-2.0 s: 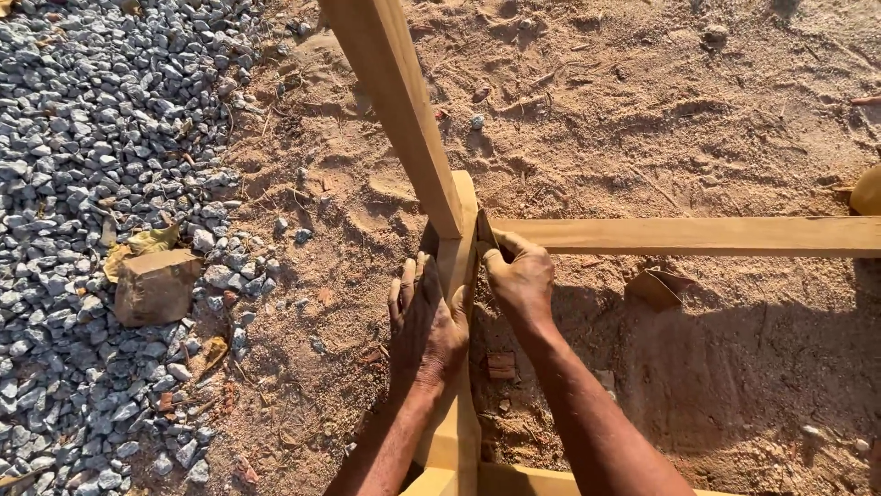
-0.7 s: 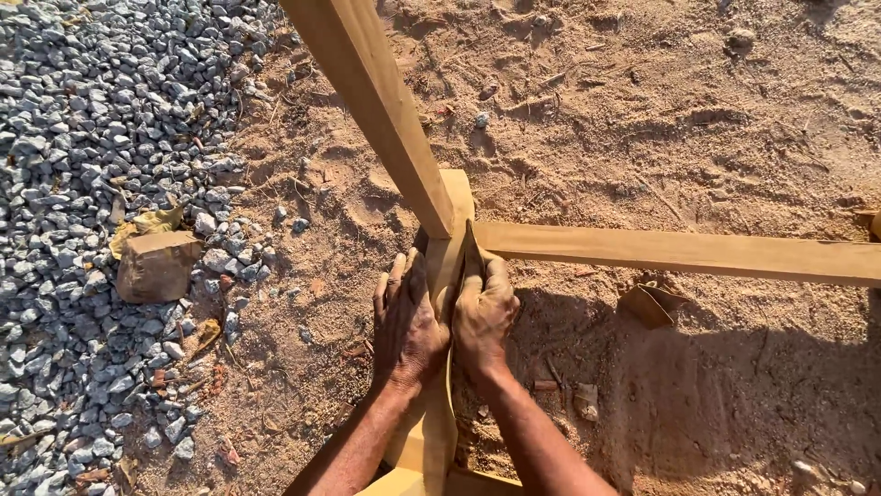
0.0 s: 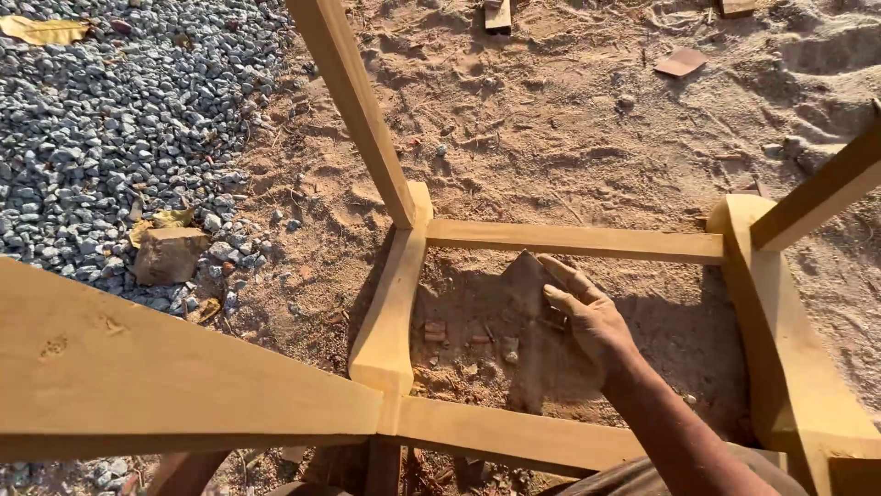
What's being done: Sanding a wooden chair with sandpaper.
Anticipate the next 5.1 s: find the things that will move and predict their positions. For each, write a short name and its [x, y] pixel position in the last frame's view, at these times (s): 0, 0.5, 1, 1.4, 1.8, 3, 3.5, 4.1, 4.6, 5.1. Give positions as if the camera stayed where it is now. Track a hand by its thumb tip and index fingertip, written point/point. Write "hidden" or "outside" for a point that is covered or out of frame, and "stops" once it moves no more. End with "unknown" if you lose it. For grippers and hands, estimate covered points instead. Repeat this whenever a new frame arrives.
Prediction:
folded dark maroon sandpaper: [526, 282] [495, 308] [501, 301] [500, 306] [502, 310] [514, 295] [536, 292] [512, 280] [467, 233] [442, 236]
left hand: [272, 366]/[265, 354] [473, 339]/[451, 316] [485, 305]/[488, 282] [491, 298]/[496, 279] [494, 302]/[486, 275] [498, 301]/[492, 302] [527, 329]/[520, 324] [270, 407]/[275, 386] [429, 277]/[397, 244] [400, 276]/[393, 261]
right hand: [544, 288]/[539, 259] [527, 311]/[510, 293] [533, 292]/[529, 269] [513, 303]/[512, 281] [521, 304]/[513, 292] [526, 307]/[520, 293] [534, 299]/[530, 289] [519, 289]/[517, 273] [468, 242]/[472, 228] [440, 250]/[448, 229]

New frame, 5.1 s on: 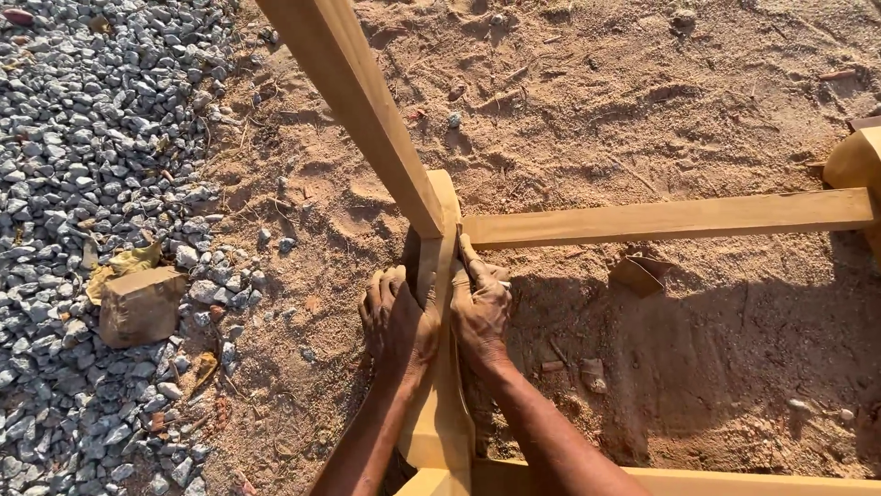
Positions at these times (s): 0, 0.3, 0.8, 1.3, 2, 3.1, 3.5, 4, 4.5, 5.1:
folded dark maroon sandpaper: [460, 251] [461, 217] [459, 242] [448, 256] [444, 232] [462, 227] [461, 204] [465, 222] [463, 237] [461, 253]
left hand: [412, 294]/[399, 277] [408, 297]/[398, 280] [417, 282]/[396, 275] [416, 275]/[392, 266] [415, 280]/[397, 265] [417, 284]/[394, 275] [423, 284]/[402, 279] [424, 279]/[404, 279] [416, 283]/[408, 267] [412, 281]/[404, 268]
right hand: [460, 270]/[466, 240] [470, 266]/[466, 241] [464, 256]/[462, 238] [454, 270]/[452, 243] [452, 257]/[446, 242] [467, 237]/[466, 231] [468, 224]/[469, 214] [469, 237]/[471, 227] [469, 249]/[466, 230] [468, 267]/[461, 251]

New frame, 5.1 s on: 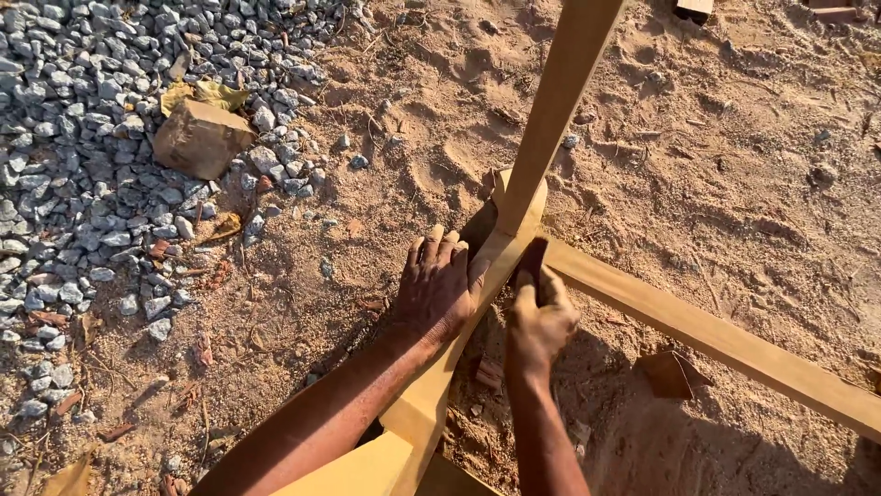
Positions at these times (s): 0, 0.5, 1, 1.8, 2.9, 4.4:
folded dark maroon sandpaper: [530, 262] [531, 242] [520, 261] [518, 246] [548, 217] [550, 218]
left hand: [460, 265]/[458, 250] [459, 275]/[441, 261] [481, 265]/[464, 248] [477, 262]/[464, 244] [472, 269]/[457, 252] [467, 261]/[460, 243]
right hand: [530, 278]/[531, 261] [524, 275]/[529, 252] [518, 277]/[527, 254] [521, 262]/[529, 238] [545, 236]/[550, 226] [548, 239]/[552, 226]

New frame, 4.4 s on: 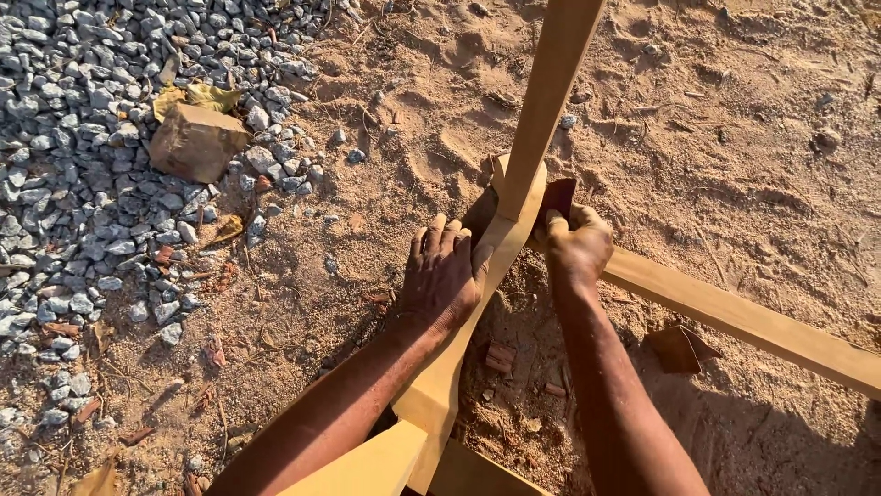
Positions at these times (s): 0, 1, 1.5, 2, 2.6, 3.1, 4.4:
folded dark maroon sandpaper: [556, 204] [556, 219] [553, 215] [550, 208] [539, 210] [533, 235] [540, 235]
right hand: [554, 225]/[557, 213] [551, 233]/[560, 216] [547, 231]/[550, 220] [545, 226]/[550, 213] [535, 233]/[537, 218] [522, 240]/[531, 231] [540, 238]/[526, 239]

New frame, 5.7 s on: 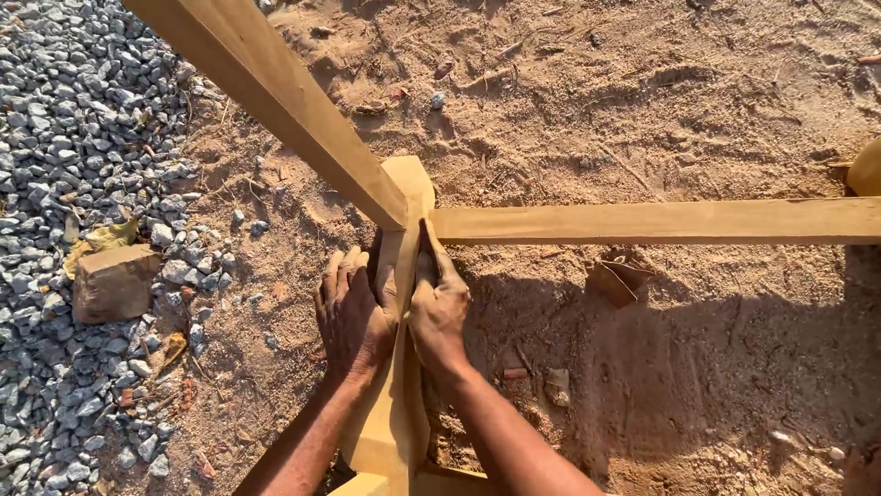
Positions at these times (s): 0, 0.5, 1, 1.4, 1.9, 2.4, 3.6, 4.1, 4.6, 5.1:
folded dark maroon sandpaper: [425, 248] [429, 259] [431, 263] [432, 230] [432, 232] [435, 240] [440, 227] [436, 234] [437, 252] [432, 257]
right hand: [426, 274]/[427, 223] [428, 263]/[429, 232] [427, 268]/[421, 246] [431, 267]/[429, 246] [430, 249]/[423, 238] [434, 252]/[434, 224] [439, 247]/[429, 249] [432, 253]/[424, 255] [435, 262]/[431, 251] [432, 257]/[427, 238]

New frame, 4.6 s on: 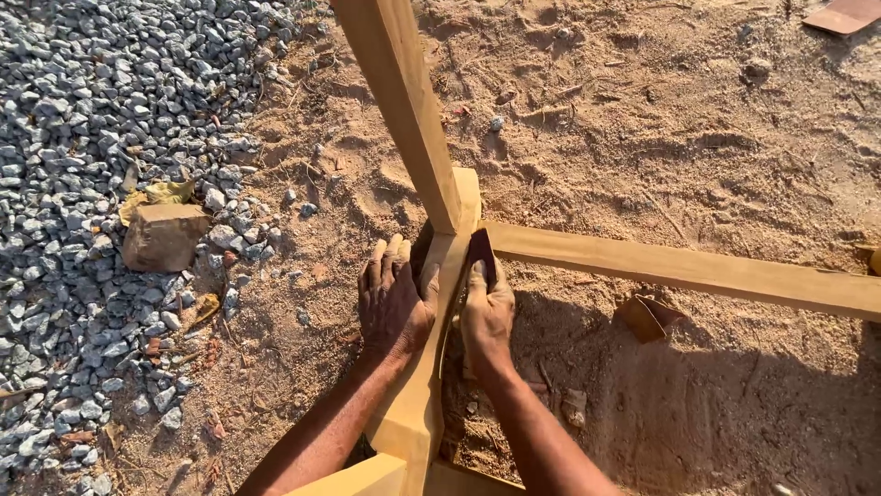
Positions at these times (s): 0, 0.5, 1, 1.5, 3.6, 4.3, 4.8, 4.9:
folded dark maroon sandpaper: [479, 256] [476, 260] [480, 250] [480, 241] [822, 336] [870, 329] outside outside
left hand: [433, 267]/[403, 239] [434, 269]/[402, 242] [431, 266]/[400, 240] [433, 265]/[402, 240] outside [576, 252]/[533, 191] [571, 254]/[507, 193] [573, 266]/[507, 207]
right hand: [477, 266]/[472, 255] [476, 260]/[473, 242] [477, 260]/[468, 253] [476, 267]/[467, 257] [835, 346]/[818, 332] outside outside outside

